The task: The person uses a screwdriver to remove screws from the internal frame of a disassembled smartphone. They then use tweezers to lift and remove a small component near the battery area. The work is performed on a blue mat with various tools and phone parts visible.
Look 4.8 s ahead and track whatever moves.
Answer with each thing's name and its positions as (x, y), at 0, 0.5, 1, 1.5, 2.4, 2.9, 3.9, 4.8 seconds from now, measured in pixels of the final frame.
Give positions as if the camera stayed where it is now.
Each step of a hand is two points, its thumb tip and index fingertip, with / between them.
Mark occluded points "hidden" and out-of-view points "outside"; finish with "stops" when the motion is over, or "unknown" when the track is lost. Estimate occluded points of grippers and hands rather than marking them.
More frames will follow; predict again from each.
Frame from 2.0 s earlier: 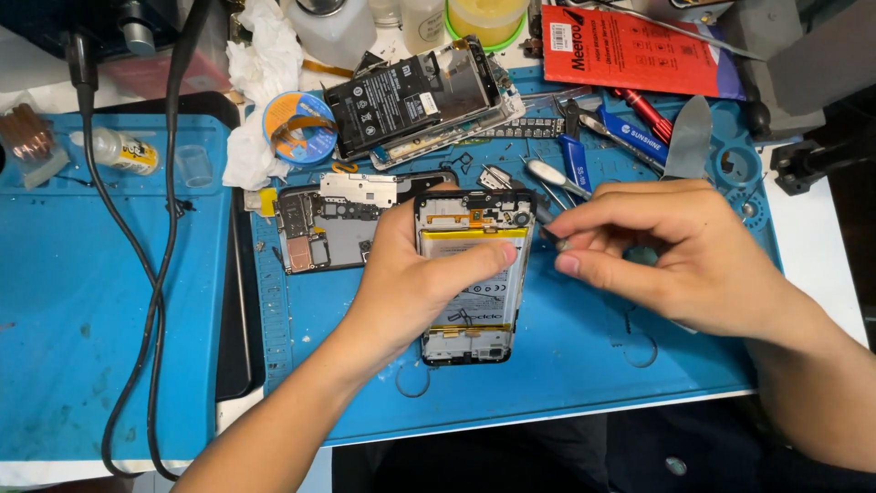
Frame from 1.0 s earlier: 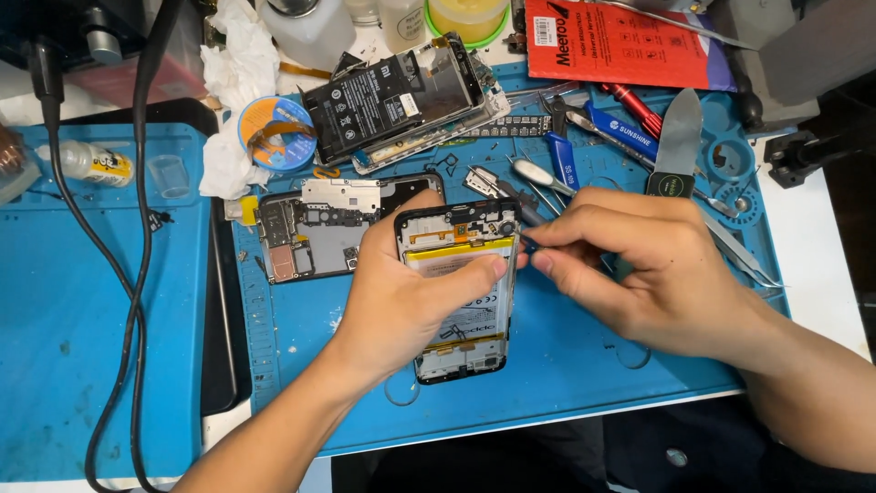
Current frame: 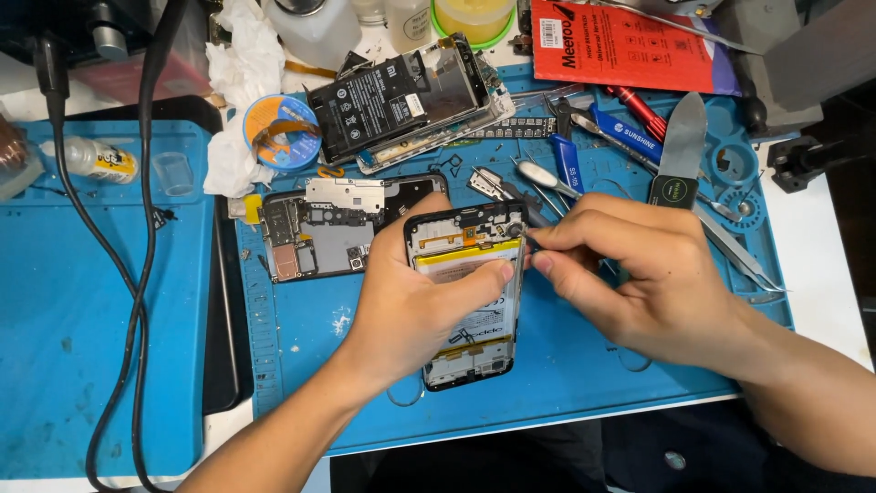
thin metal hand tool with white handle: (532, 244) (530, 245) (532, 239) (553, 242) (754, 231) (758, 231) (755, 231) (749, 239)
left hand: (510, 266)/(489, 246) (510, 267)/(489, 244) (508, 270)/(479, 254) (515, 272)/(487, 253) (514, 274)/(513, 203) (512, 271)/(514, 208) (512, 271)/(518, 215) (511, 275)/(515, 221)
right hand: (540, 260)/(535, 244) (537, 265)/(536, 253) (541, 259)/(540, 243) (554, 256)/(542, 235) (553, 248)/(543, 228) (545, 263)/(544, 233) stops

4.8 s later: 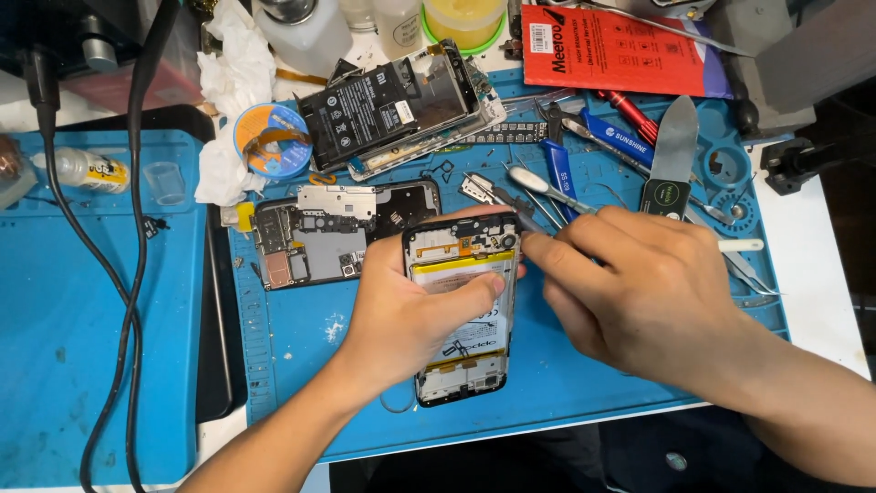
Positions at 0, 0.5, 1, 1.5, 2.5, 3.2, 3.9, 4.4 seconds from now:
right hand: (544, 270)/(533, 242) (546, 267)/(535, 244) (545, 264)/(535, 247) (544, 270)/(532, 247) (545, 272)/(532, 250) (542, 280)/(533, 254) (534, 284)/(545, 279) (537, 296)/(542, 284)

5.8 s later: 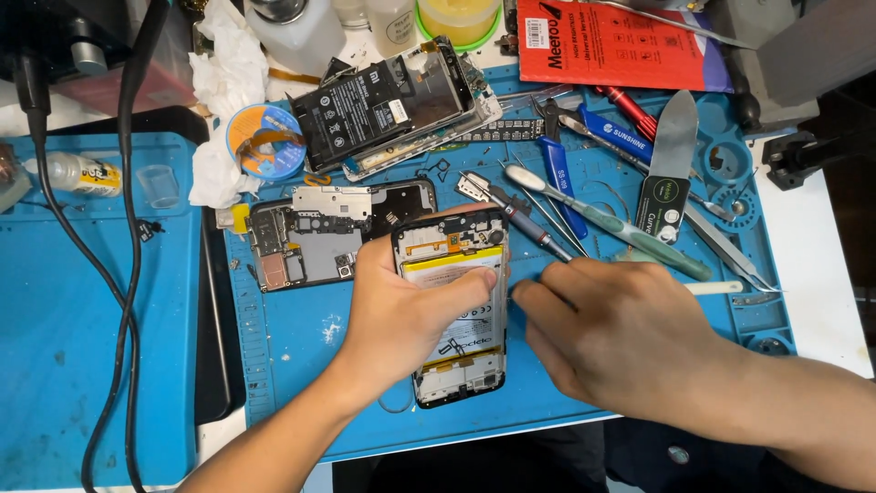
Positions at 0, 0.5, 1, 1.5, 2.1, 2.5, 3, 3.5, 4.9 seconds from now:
thin metal hand tool with white handle: (716, 288) (712, 284) (715, 306) (716, 306) (715, 305) (713, 302) (716, 296) (715, 301) (711, 295)
left hand: (491, 278)/(492, 240) (493, 275)/(491, 221) (497, 273)/(498, 238) (494, 276)/(495, 247) (494, 278)/(493, 222) (494, 276)/(495, 247) (495, 278)/(494, 254) (493, 278)/(493, 254) (493, 279)/(487, 274)
right hand: (528, 317)/(541, 310) (532, 319)/(550, 316) (532, 325)/(547, 324) (535, 322)/(548, 325) (529, 317)/(529, 298) (532, 316)/(532, 305) (536, 310)/(528, 292) (534, 313)/(528, 294) (532, 300)/(526, 286)

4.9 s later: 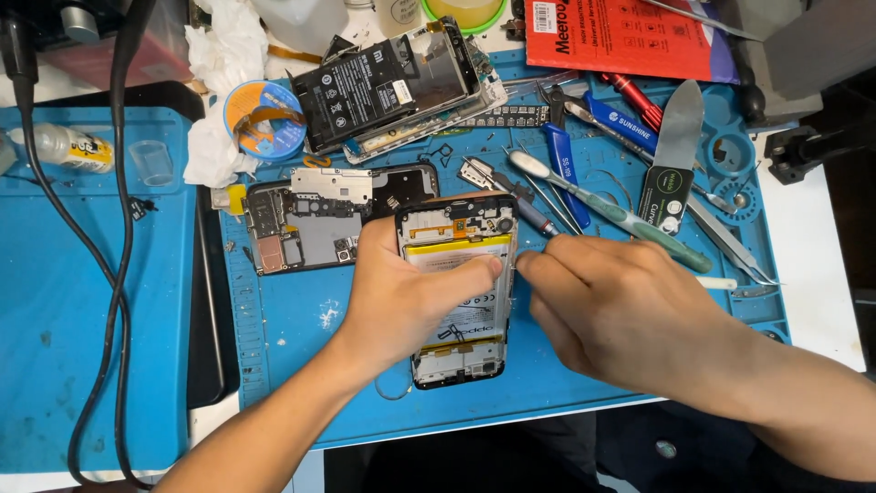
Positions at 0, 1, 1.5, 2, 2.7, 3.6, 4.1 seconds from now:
thin metal hand tool with white handle: (716, 283) (717, 296) (722, 286) (709, 294) (709, 302) (708, 295) (708, 290)
right hand: (534, 287)/(529, 274) (540, 306)/(552, 309) (539, 288)/(538, 280) (535, 313)/(554, 318) (533, 325)/(555, 330) (535, 312)/(551, 317) (534, 306)/(555, 313)

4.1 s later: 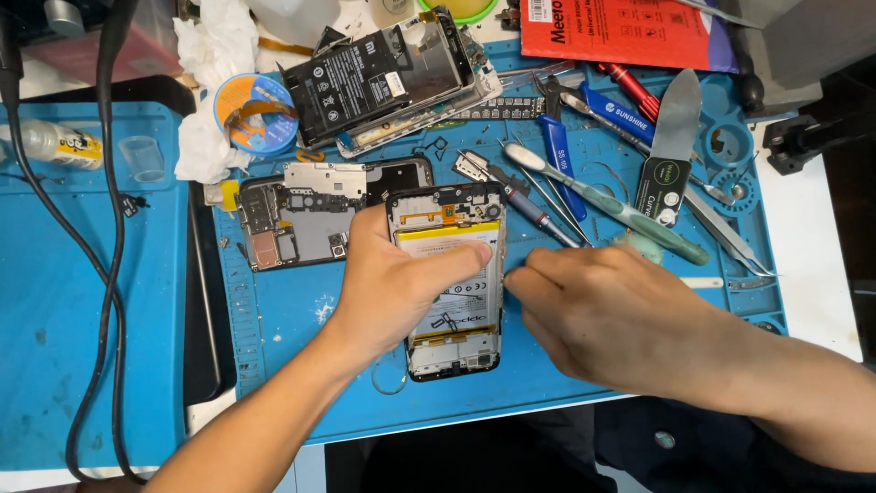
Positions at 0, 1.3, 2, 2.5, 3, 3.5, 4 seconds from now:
right hand: (528, 299)/(550, 306) (528, 305)/(545, 307) stops

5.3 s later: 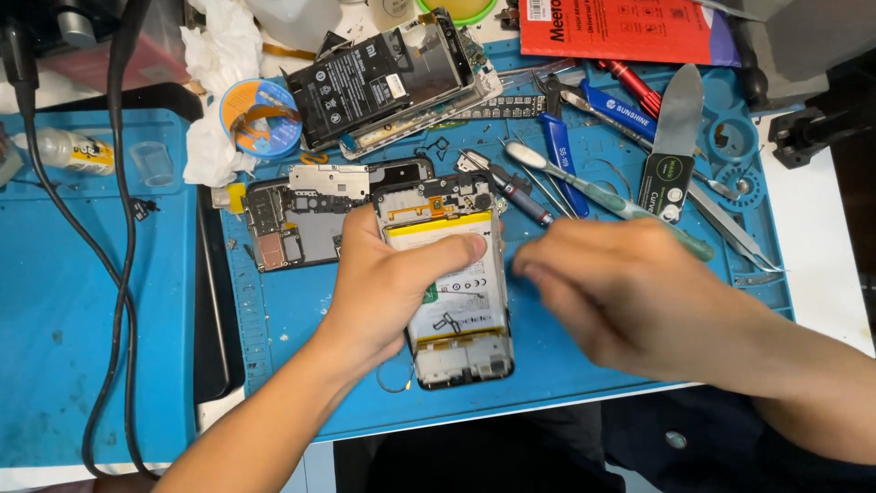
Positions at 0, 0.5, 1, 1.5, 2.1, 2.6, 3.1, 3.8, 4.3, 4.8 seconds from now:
opened Oppo smartphone with white battery: (448, 279) (440, 287) (453, 300) (437, 275) (449, 278) (449, 277) (449, 278) (449, 278) (454, 280) (447, 275)
thin metal hand tool with white handle: hidden (569, 221) (581, 216) (522, 232) (620, 248) (713, 263) (709, 261) (707, 282) (616, 271) (533, 262)
left hand: (483, 249)/(478, 215) (467, 252)/(480, 223) (490, 271)/(492, 233) (473, 245)/(471, 230) (486, 251)/(482, 236) (483, 252)/(476, 240) (487, 254)/(477, 246) (484, 252)/(474, 241) (488, 255)/(484, 244) (452, 243)/(441, 247)
right hand: (536, 285)/(521, 279) (558, 241)/(536, 242) (529, 253)/(539, 229) (534, 247)/(518, 230) (532, 244)/(520, 224) (524, 268)/(519, 250) (524, 254)/(533, 247) (521, 299)/(550, 297) (531, 317)/(546, 324) (539, 286)/(500, 242)

